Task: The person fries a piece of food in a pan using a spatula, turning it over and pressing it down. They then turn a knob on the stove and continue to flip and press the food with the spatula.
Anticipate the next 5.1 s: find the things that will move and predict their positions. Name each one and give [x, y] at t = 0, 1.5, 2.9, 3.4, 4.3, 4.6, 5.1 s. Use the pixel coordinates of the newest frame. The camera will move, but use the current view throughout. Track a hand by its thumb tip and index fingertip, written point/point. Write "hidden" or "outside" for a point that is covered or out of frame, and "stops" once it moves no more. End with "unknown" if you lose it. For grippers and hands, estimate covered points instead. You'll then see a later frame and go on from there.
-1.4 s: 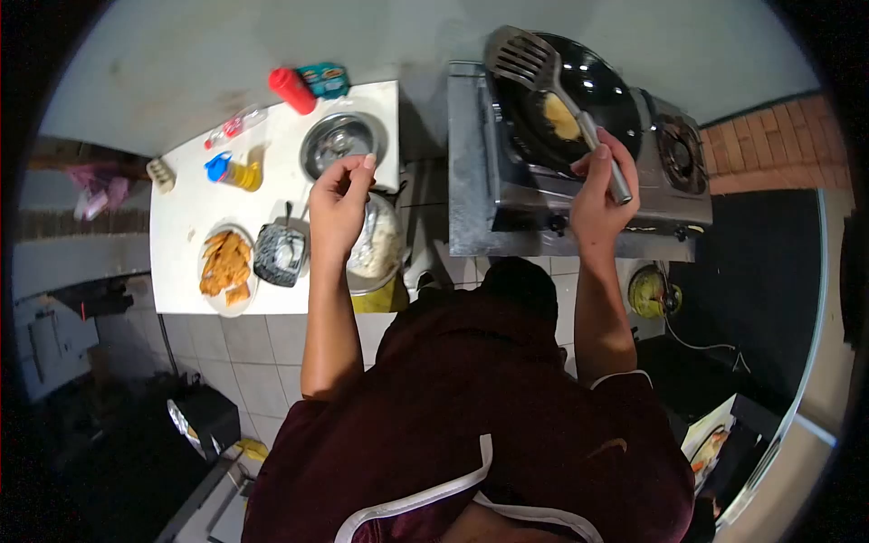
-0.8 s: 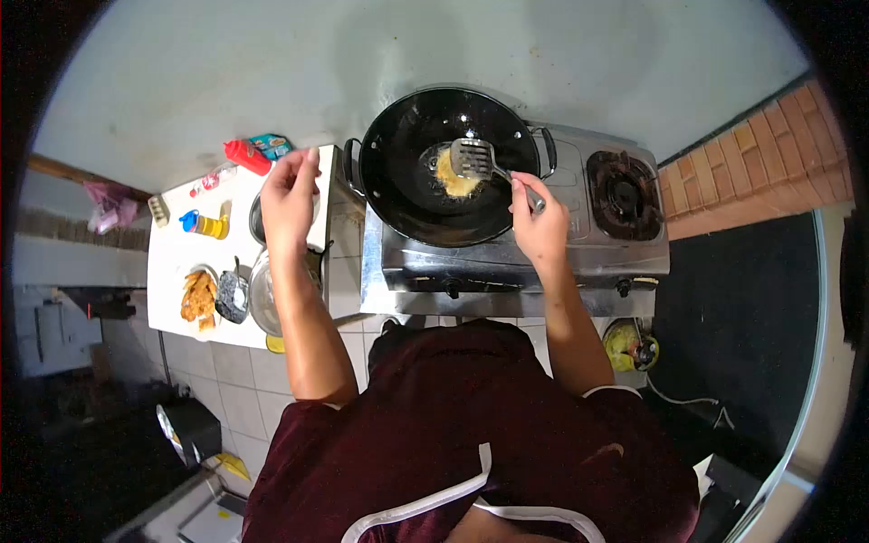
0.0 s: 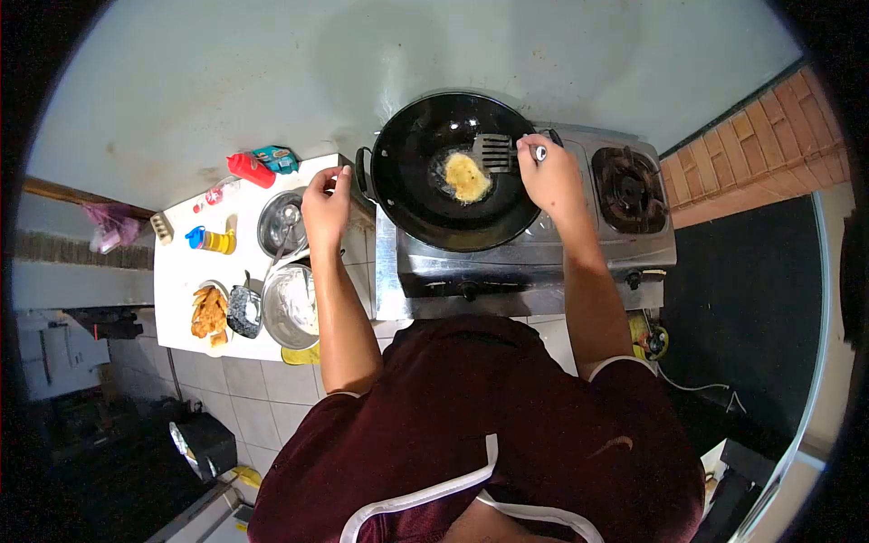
slotted metal spatula: [511, 153] [494, 173] [481, 202] [509, 174] [475, 151] [466, 156] [453, 175]
yellow battered fritter: [466, 176] [449, 187] [462, 185] stops
left hand: [347, 166]/[341, 170] [331, 163]/[333, 167] [363, 158]/[358, 172] [361, 155]/[357, 170] [358, 156]/[353, 170] [358, 156]/[353, 170] [346, 163]/[349, 177]
right hand: [523, 138]/[527, 140] [515, 177]/[515, 177] [543, 201]/[528, 209] [534, 180]/[530, 187] [492, 165]/[488, 163] [485, 165]/[482, 162] [484, 177]/[477, 178]

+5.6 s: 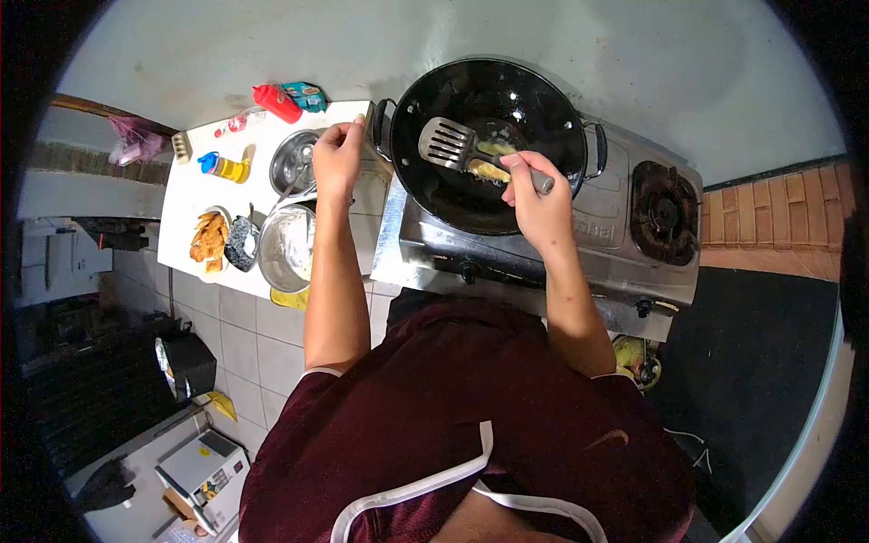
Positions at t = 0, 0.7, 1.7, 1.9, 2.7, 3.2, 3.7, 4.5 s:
slotted metal spatula: [479, 155] [476, 148] [469, 166] [476, 169] [507, 197] [532, 156] [485, 121] [262, 170]
left hand: [362, 115]/[362, 127] [346, 128]/[349, 143] [349, 135]/[351, 148] [347, 133]/[349, 146] [348, 124]/[350, 136] [349, 116]/[352, 128] [307, 130]/[313, 141] [200, 243]/[208, 247]
right hand: [513, 158]/[503, 159] [512, 150]/[503, 155] [513, 176]/[502, 176] [514, 176]/[504, 177] [556, 193]/[543, 200] [583, 171]/[569, 172] [553, 145]/[534, 145] [274, 187]/[269, 172]

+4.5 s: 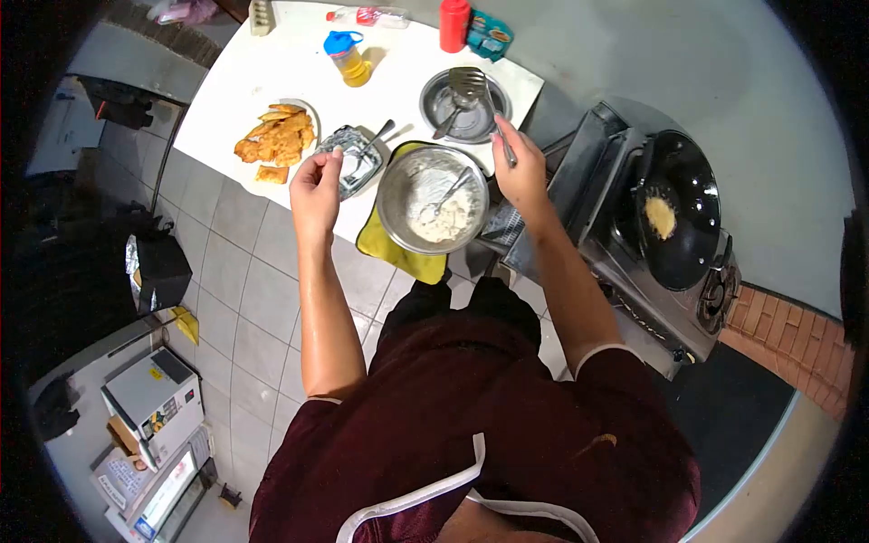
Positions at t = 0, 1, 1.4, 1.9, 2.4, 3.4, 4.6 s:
slotted metal spatula: [489, 106] [535, 119] [718, 232] [713, 263] [720, 255] [717, 252] [727, 254]
left hand: [338, 149]/[342, 158] [371, 128]/[372, 140] [572, 134]/[562, 141] [664, 175]/[650, 178] [651, 159]/[635, 162] [647, 149]/[632, 148] [648, 150]/[631, 153]
right hand: [495, 135]/[499, 115] [541, 159]/[542, 143] [731, 279]/[727, 265] [715, 280]/[713, 274] [722, 275]/[720, 267] [725, 265]/[721, 258] [738, 251]/[733, 251]

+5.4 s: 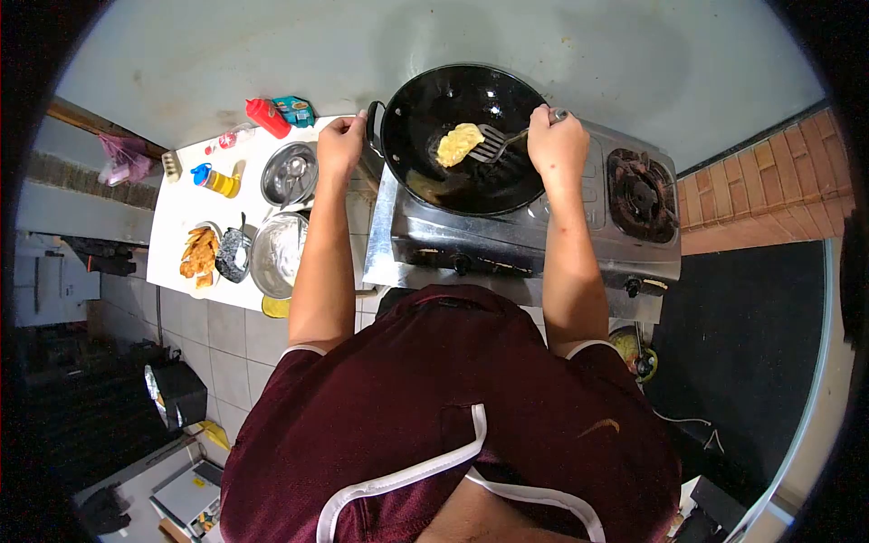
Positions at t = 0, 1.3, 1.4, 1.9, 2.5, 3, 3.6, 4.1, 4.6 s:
slotted metal spatula: [513, 138] [500, 137] [496, 136] [475, 140] [485, 138] [477, 142] [467, 137] [315, 101] [272, 172]
left hand: [366, 110]/[362, 123] [346, 95]/[350, 111] [348, 93]/[354, 109] [346, 91]/[350, 108] [357, 86]/[359, 103] [357, 89]/[359, 107] [344, 89]/[347, 106] [219, 164]/[231, 171] [189, 240]/[199, 246]
right hand: [544, 102]/[542, 124] [519, 127]/[521, 135] [519, 131]/[520, 138] [505, 132]/[506, 142] [510, 136]/[514, 145] [503, 135]/[506, 148] [515, 131]/[505, 141] [353, 95]/[352, 95] [283, 191]/[276, 179]

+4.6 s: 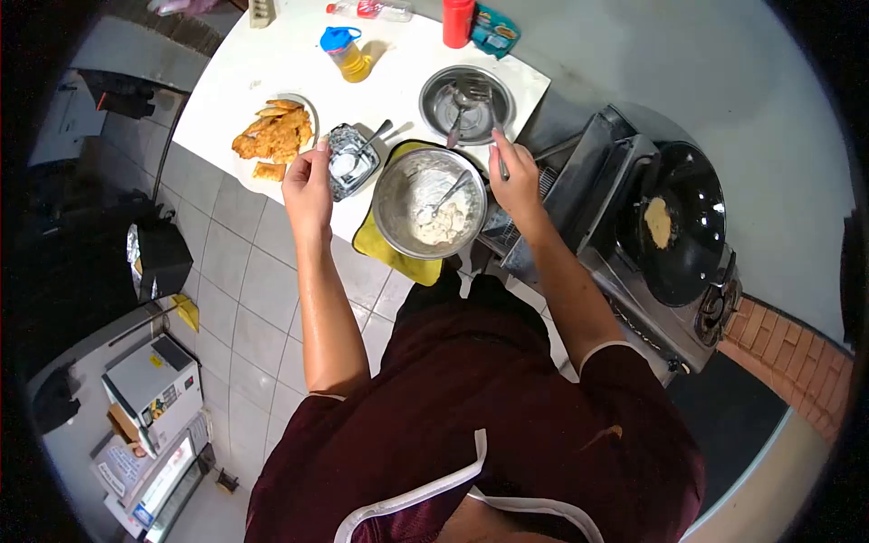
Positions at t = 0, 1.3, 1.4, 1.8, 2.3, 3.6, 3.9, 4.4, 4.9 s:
slotted metal spatula: [492, 114] [723, 249] [720, 267] [707, 286] [717, 282] [723, 276] [719, 275] [722, 282] [716, 285]
left hand: [322, 141]/[332, 154] [565, 122]/[554, 132] [606, 141]/[593, 147] [660, 170]/[642, 169] [658, 165]/[641, 162] [649, 158]/[633, 154] [651, 161]/[635, 157] [650, 162]/[637, 160] [655, 165]/[641, 162]
right hand: [494, 145]/[495, 128] [727, 296]/[724, 281] [722, 303]/[720, 292] [704, 306]/[704, 299] [717, 297]/[716, 289] [726, 290]/[723, 281] [723, 288]/[722, 280] [727, 293]/[724, 286] [721, 299]/[719, 290]

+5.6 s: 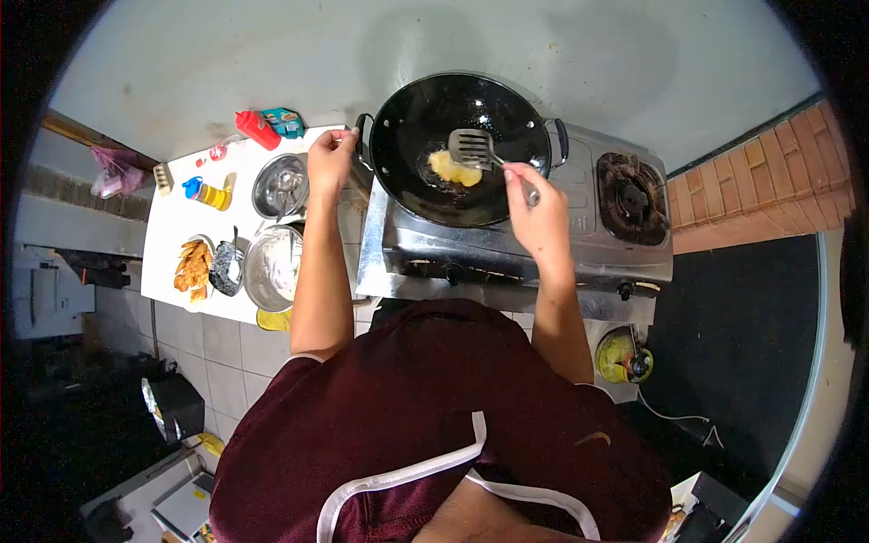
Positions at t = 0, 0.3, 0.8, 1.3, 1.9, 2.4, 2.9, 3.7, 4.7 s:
yellow battered fritter: [455, 167] [458, 164] [458, 163] [462, 163] [465, 168] [463, 149] [450, 149] [451, 160] [462, 145]
right hand: [513, 171]/[511, 165] [515, 171]/[513, 165] [506, 168]/[505, 159] [511, 169]/[510, 163] [515, 162]/[515, 160] [506, 157]/[508, 153] [510, 161]/[510, 155] [503, 154]/[503, 151] [500, 159]/[501, 157]

